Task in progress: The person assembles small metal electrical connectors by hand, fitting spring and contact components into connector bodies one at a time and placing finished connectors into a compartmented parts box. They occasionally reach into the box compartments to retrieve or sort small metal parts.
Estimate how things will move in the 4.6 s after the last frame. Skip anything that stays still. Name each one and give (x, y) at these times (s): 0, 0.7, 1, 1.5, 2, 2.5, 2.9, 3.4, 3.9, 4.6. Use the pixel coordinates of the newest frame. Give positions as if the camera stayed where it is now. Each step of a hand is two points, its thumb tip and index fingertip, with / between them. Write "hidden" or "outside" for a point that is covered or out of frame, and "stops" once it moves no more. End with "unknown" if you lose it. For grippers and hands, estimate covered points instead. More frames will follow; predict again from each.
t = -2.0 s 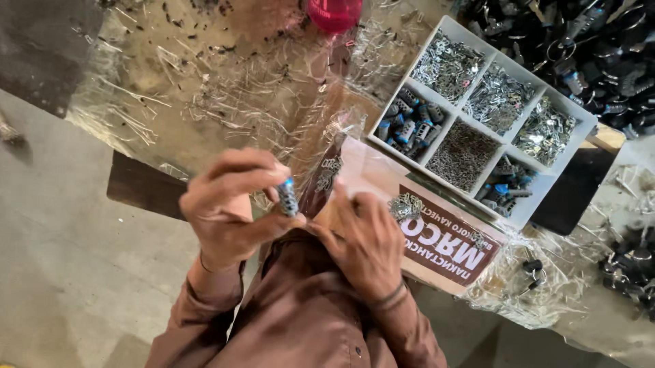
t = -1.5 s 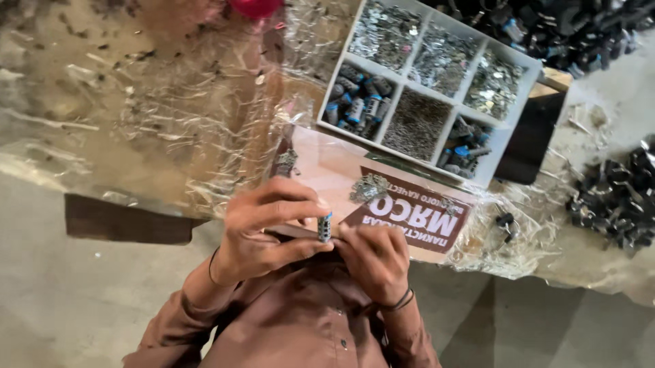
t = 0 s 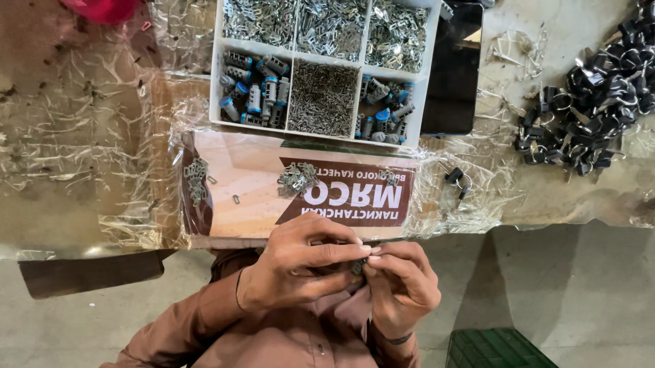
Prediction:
grey lock cylinder with blue cap: (359, 264) (299, 223) (321, 244) (344, 290) (381, 302) (387, 293) (379, 309) (281, 285) (355, 305) (430, 310)
left hand: (348, 276)/(363, 251) (300, 239)/(293, 206) (319, 261)/(318, 228) (344, 304)/(344, 275) (372, 315)/(383, 286) (375, 300)/(392, 278) (368, 322)/(378, 295) (290, 298)/(267, 274) (354, 319)/(349, 291) (419, 322)/(430, 295)
right hand: (367, 261)/(375, 256) (327, 226)/(346, 192) (355, 259)/(378, 231) (381, 297)/(389, 295) (393, 302)/(398, 300) (390, 293)/(409, 286) (383, 300)/(383, 284) (323, 295)/(326, 275) (379, 301)/(383, 297) (435, 309)/(444, 304)

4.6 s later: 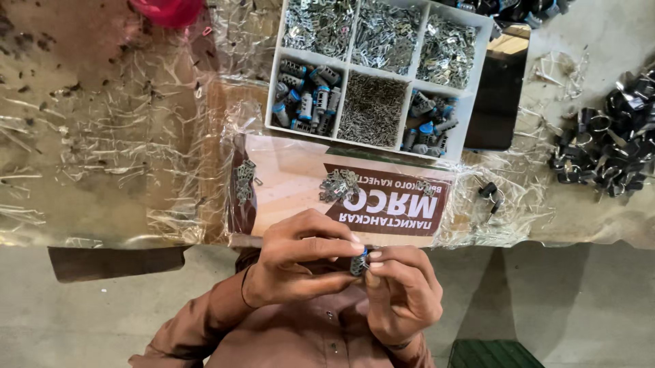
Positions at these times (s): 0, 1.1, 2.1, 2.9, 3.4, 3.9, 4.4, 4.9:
grey lock cylinder with blue cap: (359, 262) (368, 262) (382, 267) (405, 279) (409, 287) (390, 283) (380, 286) (390, 301)
left hand: (350, 276)/(357, 245) (356, 275)/(367, 250) (371, 280)/(382, 254) (394, 293)/(409, 265) (394, 291)/(415, 277) (380, 300)/(391, 269) (372, 301)/(382, 273) (379, 312)/(393, 287)
right hand: (370, 265)/(379, 260) (374, 262)/(385, 243) (402, 262)/(410, 260) (412, 280)/(441, 301) (407, 282)/(429, 266) (391, 245)/(437, 219) (372, 279)/(403, 247) (396, 296)/(407, 300)

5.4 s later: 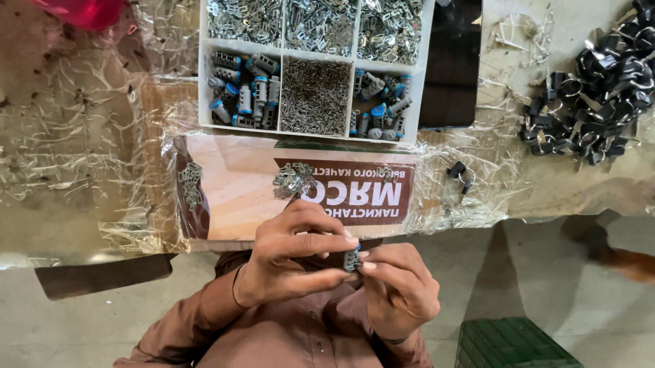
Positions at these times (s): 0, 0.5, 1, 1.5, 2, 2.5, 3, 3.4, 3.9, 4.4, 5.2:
grey lock cylinder with blue cap: (352, 258) (356, 263) (346, 265) (353, 269) (352, 275) (364, 276) (344, 239) (346, 245) (338, 264) (331, 261) hidden
black-headed keys on ring: (460, 175) (460, 175) (460, 175) (460, 175) (460, 175) (460, 175) (471, 201) (379, 257) (375, 266) (360, 264) hidden
left hand: (345, 274)/(352, 241) (345, 277)/(356, 246) (338, 282)/(348, 247) (346, 286)/(353, 253) (345, 289)/(349, 256) (355, 286)/(368, 264) (339, 248)/(345, 230) (338, 254)/(344, 239) (327, 268)/(335, 255) (325, 271)/(322, 248) (279, 250)/(267, 233)
right hand: (360, 257)/(370, 258) (370, 242)/(378, 228) (353, 248)/(376, 221) (378, 255)/(384, 250) (362, 281)/(366, 276) (368, 267)/(377, 255) (459, 186)/(472, 178) (372, 262)/(385, 249) (368, 272)/(379, 257) (350, 269)/(361, 250) (442, 186)/(463, 139)

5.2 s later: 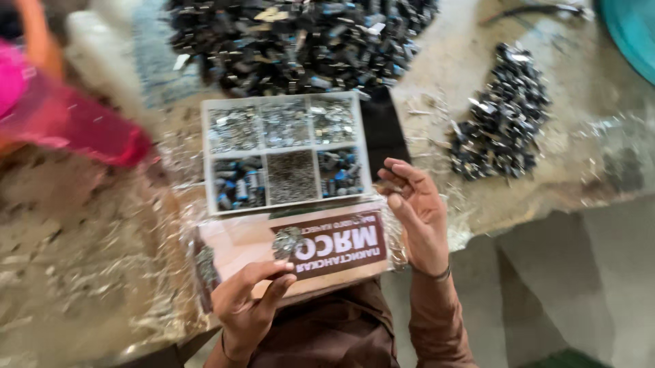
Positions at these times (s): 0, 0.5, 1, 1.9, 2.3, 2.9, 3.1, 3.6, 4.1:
black-headed keys on ring: hidden hidden (463, 208) (410, 226) stops
grey lock cylinder with blue cap: hidden hidden hidden (343, 275) (338, 255) (277, 199) (273, 191) (265, 197) (261, 207)
left hand: (290, 276)/(279, 263) (290, 271)/(280, 256) (257, 223)/(252, 210) (342, 284)/(335, 261) (334, 262)/(333, 237) (284, 216)/(273, 184) (271, 207)/(265, 173) (269, 212)/(251, 183) (266, 218)/(251, 194)
right hand: (388, 197)/(395, 165) (445, 136)/(457, 124) (479, 205)/(474, 200) (386, 278)/(384, 257) (338, 266)/(348, 254) (307, 192)/(309, 179) (282, 180)/(283, 169) (283, 194)/(286, 195) (278, 204)/(280, 201)

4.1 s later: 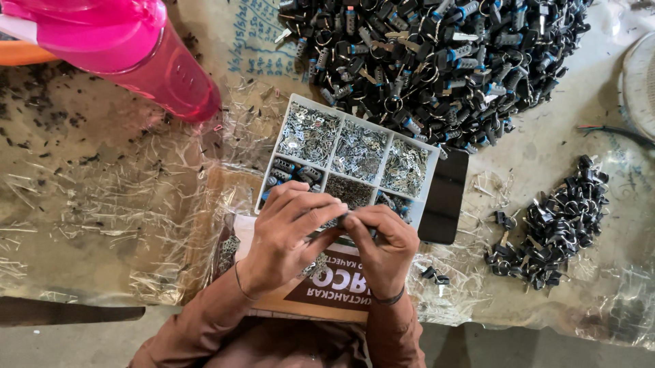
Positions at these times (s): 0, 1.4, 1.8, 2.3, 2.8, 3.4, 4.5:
grey lock cylinder with blue cap: (342, 220) (333, 218) (329, 219) (325, 213) (322, 211) (319, 211) (315, 195)
left hand: (339, 230)/(342, 207) (327, 232)/(330, 205) (327, 232)/(328, 209) (324, 233)/(322, 202) (319, 229)/(315, 199) (317, 230)/(313, 200) (314, 209)/(312, 180)
right hand: (349, 218)/(352, 215) (345, 216)/(343, 215) (340, 223)/(342, 217) (340, 190)/(343, 185) (336, 211)/(339, 216) (333, 212)/(336, 217) (329, 182)/(334, 177)

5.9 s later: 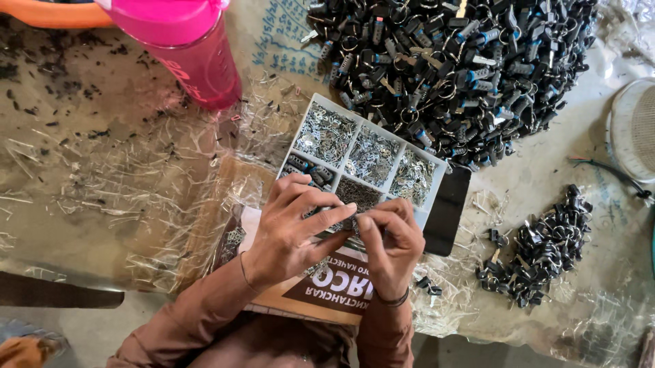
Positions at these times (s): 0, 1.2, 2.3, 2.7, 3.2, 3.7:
right hand: (360, 217)/(362, 215) (355, 205)/(356, 196) (362, 223)/(366, 221) (367, 205)/(376, 202) (358, 216)/(361, 211) (353, 226)/(360, 220)

